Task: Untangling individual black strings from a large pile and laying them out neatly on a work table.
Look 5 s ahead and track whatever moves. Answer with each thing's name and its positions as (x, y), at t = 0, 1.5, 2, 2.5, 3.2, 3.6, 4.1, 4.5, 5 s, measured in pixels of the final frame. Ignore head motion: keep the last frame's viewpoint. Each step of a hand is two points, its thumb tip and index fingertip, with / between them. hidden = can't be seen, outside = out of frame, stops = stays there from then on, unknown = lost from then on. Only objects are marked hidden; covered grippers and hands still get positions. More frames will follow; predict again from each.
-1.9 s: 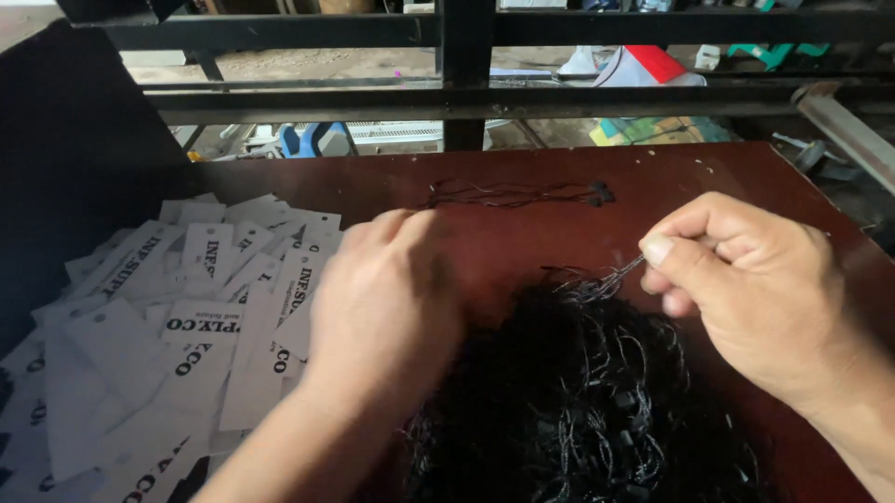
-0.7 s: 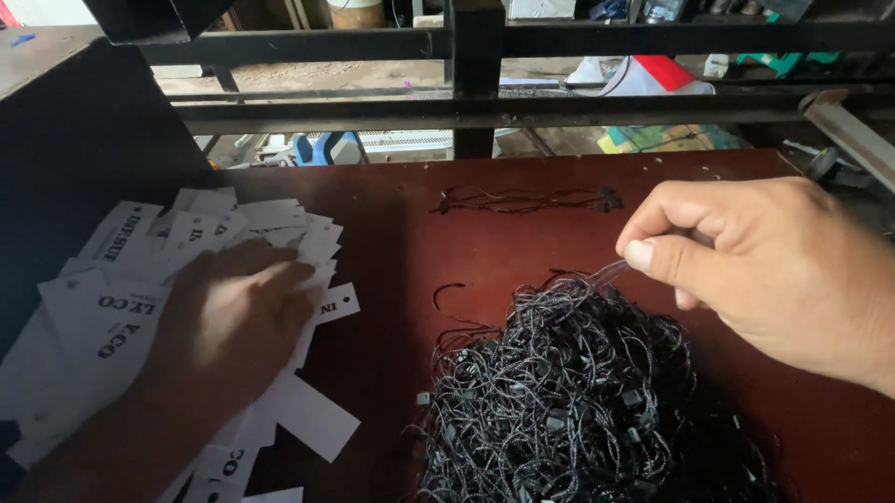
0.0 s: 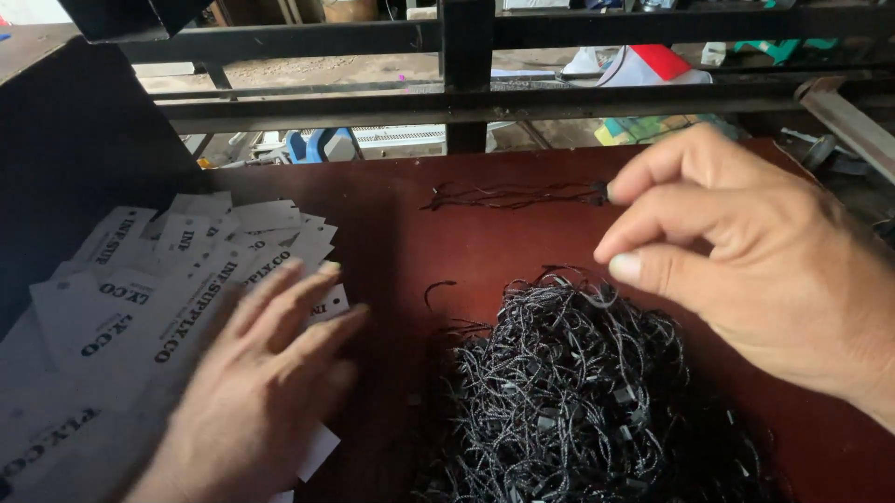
pile of white paper tags: (161, 335) (181, 339) stops
black tag string: (604, 279) (525, 194) (516, 193) stops
black tag string: hidden hidden hidden hidden hidden (560, 284) (559, 275) (578, 280) (584, 268)
left hand: (345, 367)/(362, 311) (445, 188)/(442, 189) (477, 245)/(479, 247) (513, 316)/(499, 318) (494, 312)/(485, 310) (519, 278)/(519, 241) (572, 285)/(581, 253) (525, 320)/(514, 325) (619, 274)/(553, 187)
right hand: (619, 262)/(606, 266) (602, 186)/(612, 194) (589, 272)/(571, 259) (608, 319)/(614, 325) (543, 321)/(528, 326) (573, 299)/(561, 275) (587, 283)/(583, 272) (601, 273)/(622, 276) (601, 250)/(594, 250)

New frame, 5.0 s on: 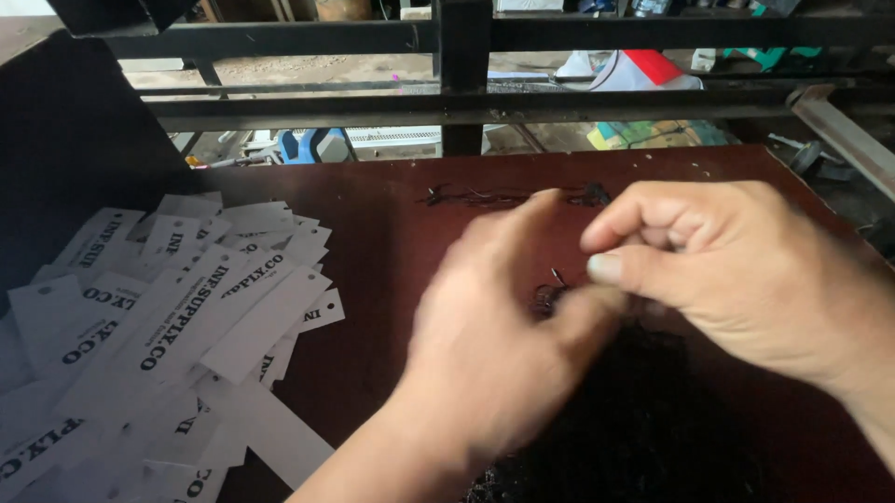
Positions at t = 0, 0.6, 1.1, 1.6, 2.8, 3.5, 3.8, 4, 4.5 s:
black tag string: (580, 279) (567, 250) (544, 292) (538, 296) (556, 238) (524, 207) (522, 203) (518, 201) (516, 195)
left hand: (618, 288)/(550, 198) (556, 243)/(554, 271) (485, 307)/(495, 311) (469, 283)/(467, 297) (480, 249)/(490, 269) (443, 210)/(433, 223) (445, 201)/(433, 202) (432, 195)/(433, 200) (436, 186)/(427, 184)
right hand: (597, 262)/(590, 261) (559, 304)/(540, 313) (592, 337)/(568, 325) (593, 337)/(553, 307) (679, 216)/(681, 205) (599, 213)/(609, 225) (596, 201)/(605, 210) (596, 196)/(603, 207) (592, 184)/(601, 199)

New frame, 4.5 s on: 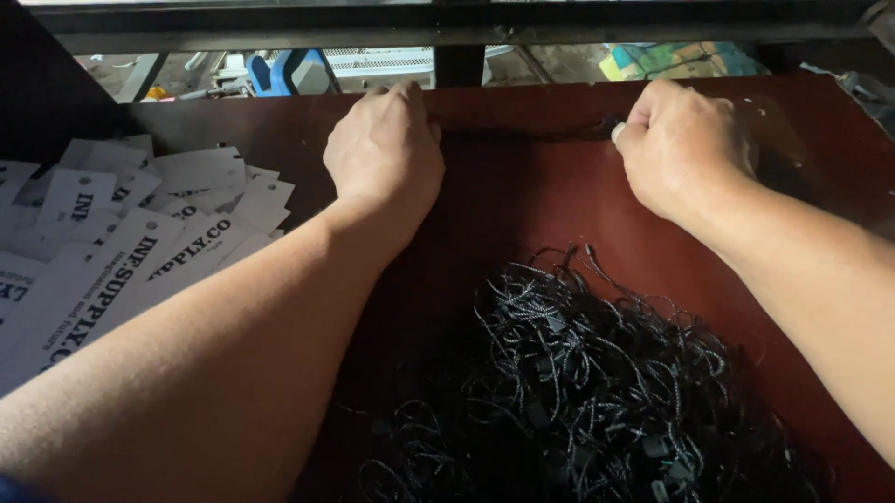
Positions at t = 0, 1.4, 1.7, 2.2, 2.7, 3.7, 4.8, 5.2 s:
bundle of straightened black strings: (526, 133) (519, 126) (519, 114) (518, 117) (505, 113) (520, 119) stops
left hand: (426, 124)/(415, 121) (526, 179)/(457, 116) (518, 159)/(450, 101) (507, 156)/(451, 74) (498, 156)/(446, 101) (498, 157)/(428, 107) (536, 297)/(509, 289) (486, 279)/(511, 261)
right hand: (623, 122)/(632, 142) (556, 182)/(573, 119) (550, 161)/(576, 102) (561, 168)/(577, 103) (548, 147)/(563, 86) (571, 151)/(602, 104) (578, 297)/(589, 308) (620, 290)/(592, 264)

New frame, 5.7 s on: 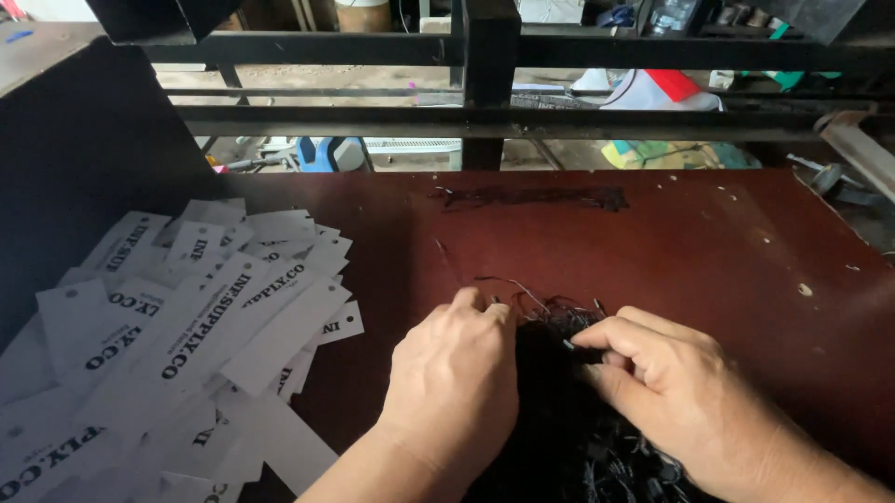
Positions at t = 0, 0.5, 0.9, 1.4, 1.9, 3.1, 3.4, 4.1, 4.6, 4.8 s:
black tag string: hidden hidden (564, 322) (576, 320) (604, 324) (531, 217) (530, 205) stops
left hand: (488, 347)/(496, 352) (501, 341)/(494, 333) (500, 329)/(522, 319) (568, 326)/(590, 303) (642, 331)/(602, 258) (443, 204)/(437, 211) (444, 203)/(441, 205) (499, 281)/(478, 300) (513, 344)/(500, 345) (497, 323)/(477, 335)
right hand: (587, 369)/(574, 352) (590, 373)/(576, 357) (595, 377)/(568, 365) (592, 360)/(596, 345) (631, 328)/(613, 322) (605, 215)/(615, 216) (608, 204)/(617, 206) (583, 337)/(564, 310) (590, 336)/(563, 325) (592, 340)/(592, 348)

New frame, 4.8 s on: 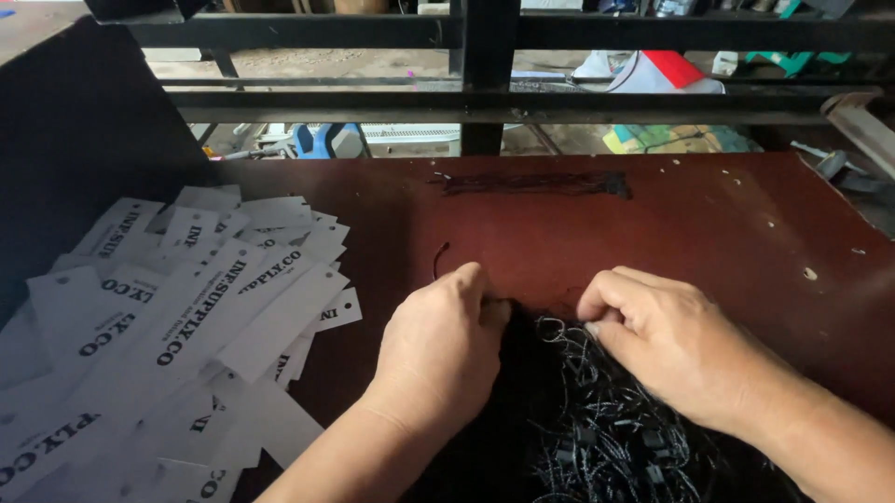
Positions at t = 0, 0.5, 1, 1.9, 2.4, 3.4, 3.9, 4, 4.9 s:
black tag string: hidden (574, 319) (611, 310) (676, 221) (578, 239) (552, 239) (547, 233) (548, 234) (554, 219)
left hand: (498, 307)/(477, 319) (488, 334)/(486, 345) (503, 313)/(480, 320) (659, 276)/(582, 218) (468, 244)/(489, 251) (437, 211)/(435, 229) (505, 289)/(463, 234) (507, 281)/(466, 224) (527, 256)/(479, 207)
right hand: (595, 324)/(595, 332) (600, 324)/(616, 338) (644, 311)/(642, 328) (746, 189)/(726, 172) (666, 236)/(670, 231) (642, 221)/(630, 227) (643, 263)/(626, 243) (639, 258)/(633, 220) (617, 257)/(622, 212)

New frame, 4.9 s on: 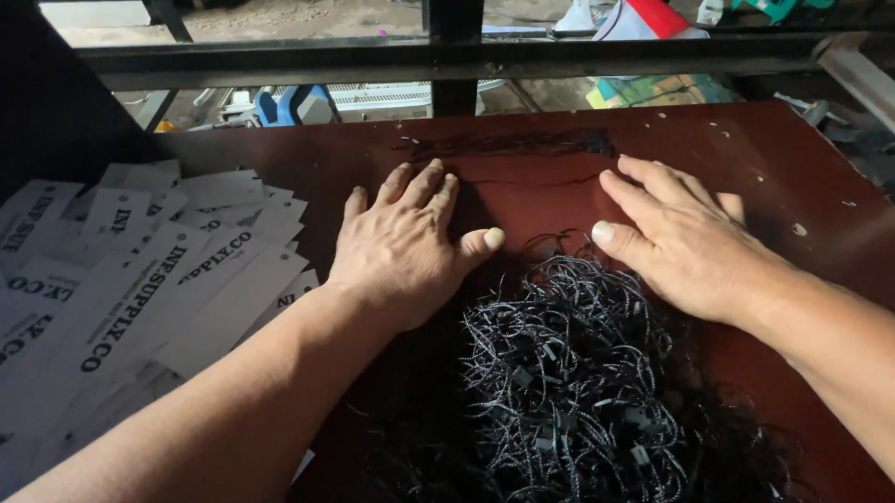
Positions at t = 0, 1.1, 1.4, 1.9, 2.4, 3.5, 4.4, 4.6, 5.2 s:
black tag string: (529, 183) (522, 147) (513, 149) stops
left hand: (503, 226)/(450, 174) (506, 194)/(447, 147) (496, 190)/(434, 140) (501, 306)/(494, 258) (439, 283)/(451, 280) (455, 291)/(443, 298) (510, 350)/(469, 351) (523, 402)/(489, 389) (569, 418)/(518, 377)
right hand: (600, 223)/(605, 173) (573, 192)/(591, 137) (636, 207)/(636, 162) (603, 324)/(573, 277) (620, 285)/(594, 267) (702, 318)/(671, 306) (716, 336)/(712, 302) (682, 373)/(674, 365) (728, 379)/(743, 391)

